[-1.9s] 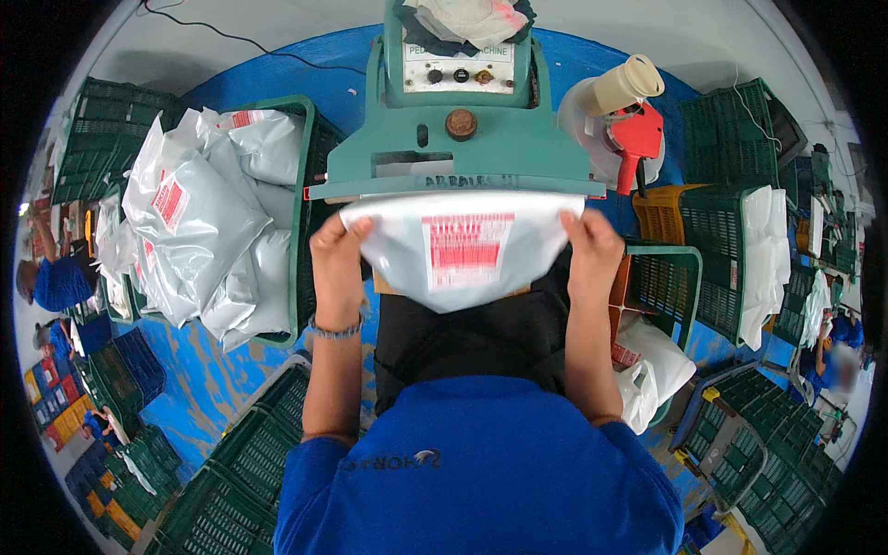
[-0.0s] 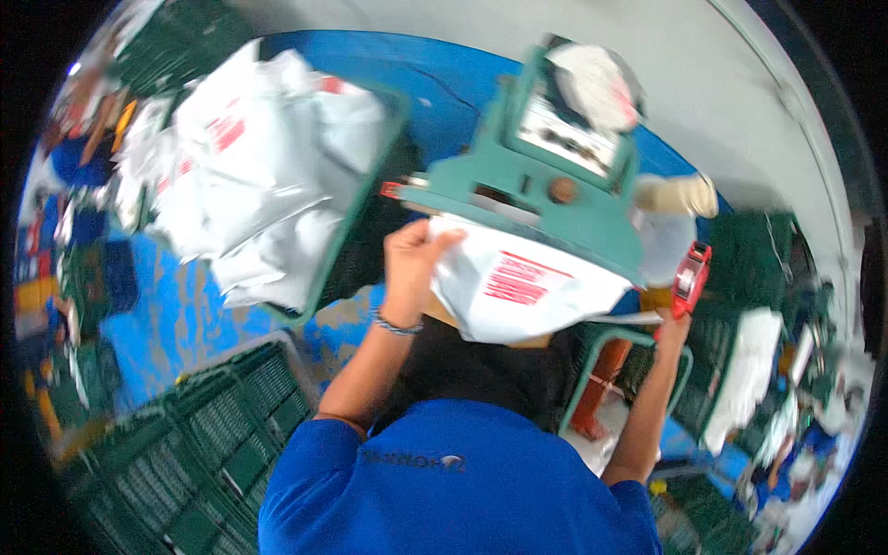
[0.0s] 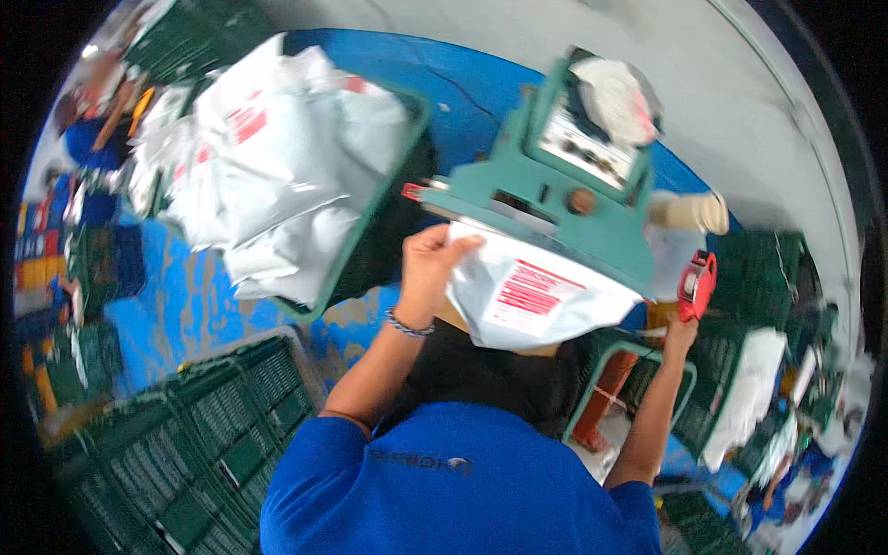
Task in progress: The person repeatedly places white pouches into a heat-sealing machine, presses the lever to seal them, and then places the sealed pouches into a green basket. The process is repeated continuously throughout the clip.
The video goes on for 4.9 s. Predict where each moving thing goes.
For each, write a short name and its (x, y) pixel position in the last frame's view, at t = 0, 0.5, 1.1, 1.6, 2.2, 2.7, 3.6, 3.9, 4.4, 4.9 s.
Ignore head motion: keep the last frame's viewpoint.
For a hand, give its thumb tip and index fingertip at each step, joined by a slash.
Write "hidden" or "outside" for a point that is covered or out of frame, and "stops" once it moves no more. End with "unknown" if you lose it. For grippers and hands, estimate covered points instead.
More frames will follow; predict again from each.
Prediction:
white pouch with red print: (534, 289) (530, 295) (524, 295) (523, 298) (522, 301) (531, 313) (538, 333) (533, 325) (537, 333) (537, 334)
red label gun: (697, 284) (675, 263) stops
left hand: (475, 241)/(474, 238) (474, 251)/(474, 248) (487, 336)/(474, 292) (484, 338)/(469, 295) (481, 320)/(462, 276) (476, 327)/(462, 282) (406, 187)/(473, 212) (413, 189)/(469, 211) (397, 186)/(467, 195) (404, 187)/(461, 188)
right hand: (669, 310)/(682, 308) (663, 330)/(667, 322) (522, 338)/(547, 313) (519, 343)/(544, 318) (617, 316)/(628, 293) (627, 290)/(624, 277) (632, 294)/(599, 274) (628, 294)/(597, 275) (623, 295)/(605, 277) (618, 296)/(602, 277)

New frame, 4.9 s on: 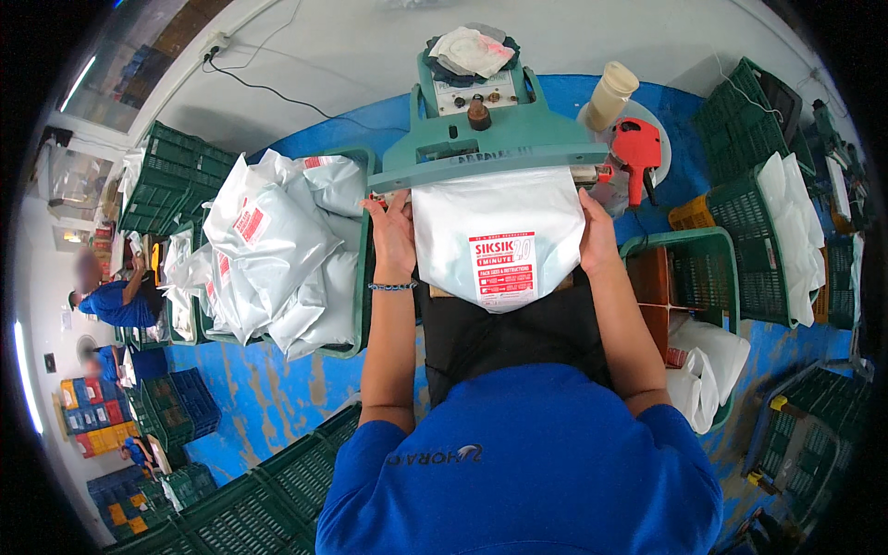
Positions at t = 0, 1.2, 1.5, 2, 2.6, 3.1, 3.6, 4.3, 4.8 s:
white pouch with red print: (499, 239) (498, 238) (501, 240) (501, 245) (347, 188) (261, 228) (260, 238) stops
white pouch with red print: (716, 350) (716, 350) (716, 350) (716, 350) (716, 350) (706, 351) (758, 347) (552, 232) (484, 207)
left hand: (362, 199)/(414, 186) (405, 205)/(444, 193) (401, 206)/(444, 185) (428, 234)/(440, 227) (229, 248)/(204, 224) (260, 245)/(245, 235) (456, 199)/(458, 167) (477, 230)/(479, 215) (341, 182)/(353, 193)
right hand: (582, 191)/(563, 187) (596, 169)/(541, 171) (593, 163)/(534, 161) (562, 228)/(548, 204) (641, 274)/(632, 251) (724, 355)/(734, 351) (776, 322)/(774, 346) (668, 219)/(668, 223) (615, 166)/(624, 127)

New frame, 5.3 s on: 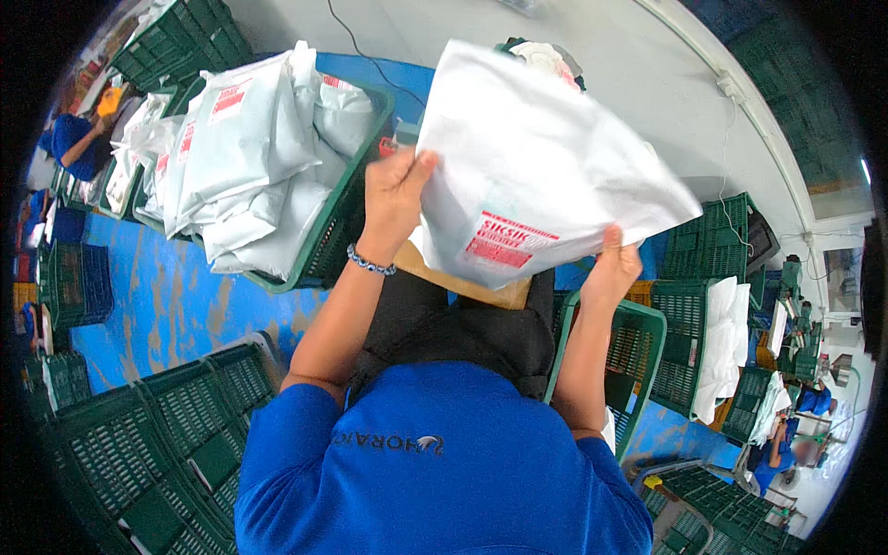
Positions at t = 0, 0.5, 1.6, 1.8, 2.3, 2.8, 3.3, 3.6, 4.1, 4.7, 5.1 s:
white pouch with red print: (534, 173) (493, 239) (472, 241) (477, 241) (474, 247) (494, 217) (495, 223) (491, 224) (492, 224) (492, 225) (481, 240)
red label gun: (623, 217) (623, 217) (623, 217) (623, 217) (623, 217) (624, 211) (622, 229) (585, 325) (622, 311) (626, 215) (626, 215)
left hand: (435, 163)/(436, 160) (435, 215)/(433, 217) (418, 172)/(417, 179) (424, 156)/(421, 162) (414, 189)/(415, 194) (424, 159)/(427, 160) (430, 163)/(431, 165) (430, 161)/(431, 164) (425, 163)/(427, 162) (422, 182)/(425, 182) (458, 283)/(439, 238)
right hand: (609, 225)/(600, 217) (546, 243)/(532, 249) (553, 212)/(549, 219) (559, 205)/(556, 210) (559, 236)/(548, 239) (607, 217)/(612, 223) (609, 253)/(620, 252) (562, 337)/(570, 323) (597, 348)/(609, 330) (610, 245)/(623, 248) (483, 288)/(511, 260)

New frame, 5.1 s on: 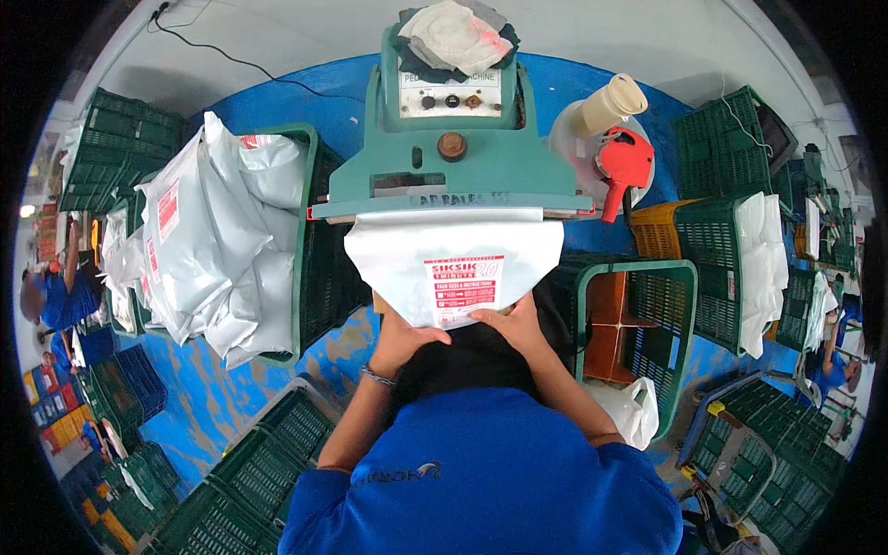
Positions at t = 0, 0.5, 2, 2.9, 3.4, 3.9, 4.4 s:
white pouch with red print: (455, 264) (454, 265) (461, 260) (446, 250) (446, 243) (450, 255) (450, 263)
left hand: (444, 322)/(411, 275) (444, 318)/(418, 287) (443, 325)/(415, 277) (430, 303)/(402, 266) (429, 302)/(402, 264) (323, 256)/(373, 233) (339, 207)/(367, 200)
right hand: (476, 310)/(499, 266) (473, 320)/(495, 277) (474, 328)/(486, 289) (562, 254)/(574, 228) (547, 192)/(535, 183) (566, 220)/(530, 211) (556, 224)/(521, 217)

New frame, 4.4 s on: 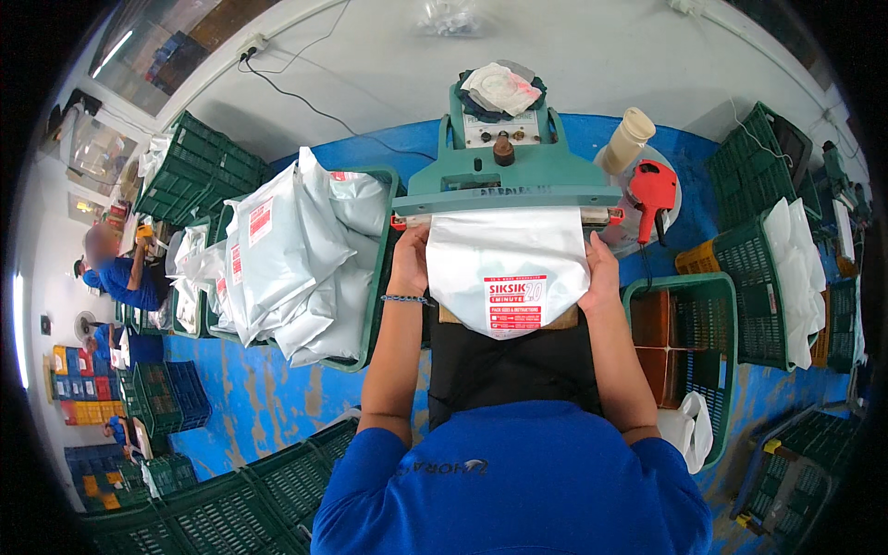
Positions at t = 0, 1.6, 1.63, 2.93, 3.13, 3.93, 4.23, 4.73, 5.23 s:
white pouch with red print: (508, 271) (507, 268) (506, 268) (519, 283) (429, 243) (242, 227) (246, 262) stops
white pouch with red print: (684, 430) (684, 430) (684, 430) (684, 430) (684, 430) (669, 435) (676, 452) (732, 385) (495, 282)
left hand: (418, 222)/(440, 220) (405, 239)/(450, 238) (405, 239)/(451, 235) (439, 296)/(441, 290) (312, 294)/(306, 277) (262, 259)/(243, 269) (520, 336)/(538, 308) (689, 370)/(695, 368) (439, 227)/(440, 205)
right hand: (593, 233)/(565, 232) (604, 225)/(569, 211) (606, 224)/(569, 212) (596, 298)/(586, 251) (629, 286)/(613, 252) (680, 433)/(684, 428) (690, 448)/(694, 437) (792, 420)/(819, 389) (570, 227)/(571, 196)

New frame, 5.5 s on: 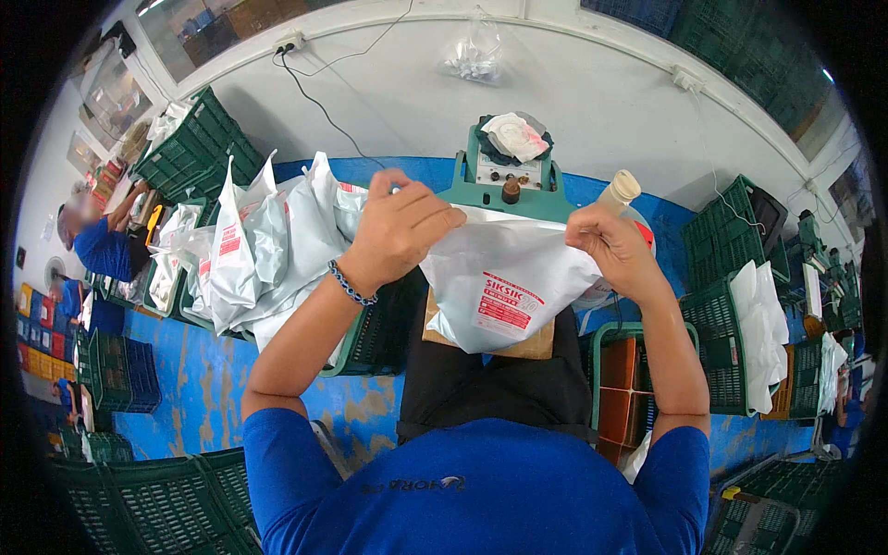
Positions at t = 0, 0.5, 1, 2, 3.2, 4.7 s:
white pouch with red print: (502, 277) (508, 301) (514, 315) (503, 282) (486, 287) (498, 291)
left hand: (442, 227)/(453, 223) (423, 259)/(417, 257) (427, 251)/(422, 254) (419, 243)/(421, 220) (436, 282)/(440, 287) (437, 307)/(441, 304)
right hand: (569, 240)/(566, 221) (571, 268)/(553, 250) (581, 275)/(536, 247) (580, 274)/(585, 254) (547, 296)/(541, 294) (556, 310)/(551, 315)

